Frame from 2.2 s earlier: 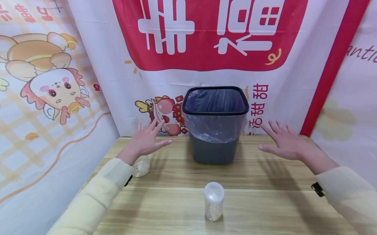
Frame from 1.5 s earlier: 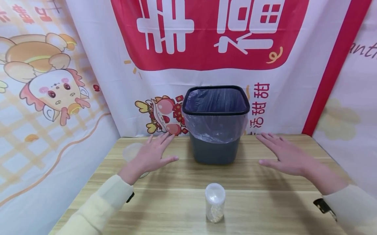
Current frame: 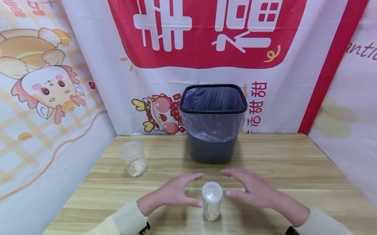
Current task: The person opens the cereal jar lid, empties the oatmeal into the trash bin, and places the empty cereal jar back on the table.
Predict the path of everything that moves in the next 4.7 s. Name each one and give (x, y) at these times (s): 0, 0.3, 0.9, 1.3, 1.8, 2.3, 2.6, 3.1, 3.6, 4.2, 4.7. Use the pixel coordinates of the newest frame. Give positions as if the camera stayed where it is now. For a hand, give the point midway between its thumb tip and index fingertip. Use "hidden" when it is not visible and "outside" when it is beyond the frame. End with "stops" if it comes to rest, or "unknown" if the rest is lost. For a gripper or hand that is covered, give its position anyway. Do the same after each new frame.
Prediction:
clear plastic oatmeal jar: (212, 205) (212, 205) (212, 204) (212, 204) (210, 198) (210, 193) (210, 194) (210, 196) (210, 197) (207, 190) (208, 191)
round translucent jar lid: (212, 191) (212, 191) (212, 191) (213, 190) (217, 183) (219, 178) (220, 178) (219, 179) (218, 180) (216, 176) (217, 176)
left hand: (200, 188) (205, 195) (212, 205) (212, 203) (210, 197) (210, 191) (210, 192) (210, 194) (209, 195) (209, 188) (209, 188)
right hand: (221, 181) (216, 186) (208, 190) (207, 190) (209, 182) (211, 176) stops

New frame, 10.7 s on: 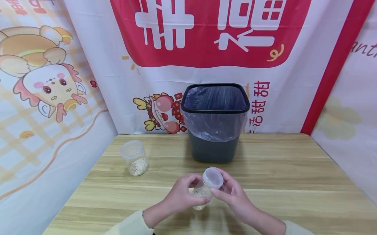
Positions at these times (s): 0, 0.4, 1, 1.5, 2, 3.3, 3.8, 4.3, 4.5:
round translucent jar lid: (213, 178) (214, 177) (216, 180) (216, 178) (219, 173) (244, 155) (255, 151) (262, 151) (263, 150)
right hand: (209, 178) (211, 176) (211, 178) (211, 177) (215, 171) (239, 153) (250, 148) (255, 148) (256, 149)

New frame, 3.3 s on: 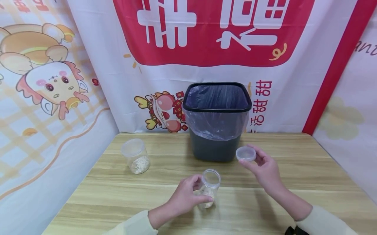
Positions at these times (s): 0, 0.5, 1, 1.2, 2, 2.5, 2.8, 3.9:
round translucent jar lid: (246, 154) (257, 151) (263, 150) (265, 150) (266, 156) (264, 162) (263, 165) (260, 167)
right hand: (241, 152) (251, 147) (257, 147) (258, 148) (260, 157) (260, 165) (260, 168) (258, 170)

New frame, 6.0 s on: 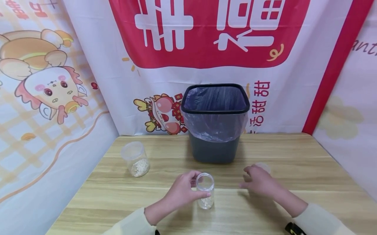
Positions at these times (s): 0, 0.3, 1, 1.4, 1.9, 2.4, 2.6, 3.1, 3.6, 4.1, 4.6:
clear plastic oatmeal jar: (205, 191) (205, 191) (208, 188) (211, 188) (212, 187) (211, 188) (211, 188) (211, 189) (212, 188) (215, 184) (218, 182)
left hand: (204, 185) (204, 185) (203, 182) (203, 184) (203, 186) (203, 187) (203, 188) (203, 187) (204, 185) (200, 172) (197, 147)
right hand: (239, 178) (233, 182) (225, 181) (219, 185) (214, 188) (211, 190) (210, 190) (209, 191) (210, 191) (213, 188) (215, 187)

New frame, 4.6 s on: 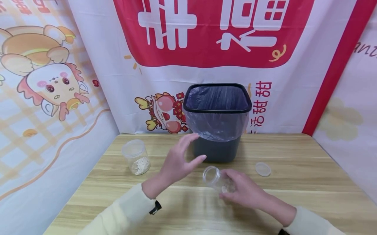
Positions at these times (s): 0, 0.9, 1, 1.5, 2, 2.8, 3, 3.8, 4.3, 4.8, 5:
clear plastic oatmeal jar: (219, 181) (227, 175) (229, 174) (233, 172) (242, 163) (264, 123) (264, 112) (251, 79) (242, 78) (236, 86) (234, 88)
left hand: (199, 146) (199, 113) (199, 111) stops
right hand: (216, 186) (224, 180) (224, 179) (228, 175) (236, 168) (258, 131) (260, 121) (248, 86) (242, 81) (236, 86) (236, 88)

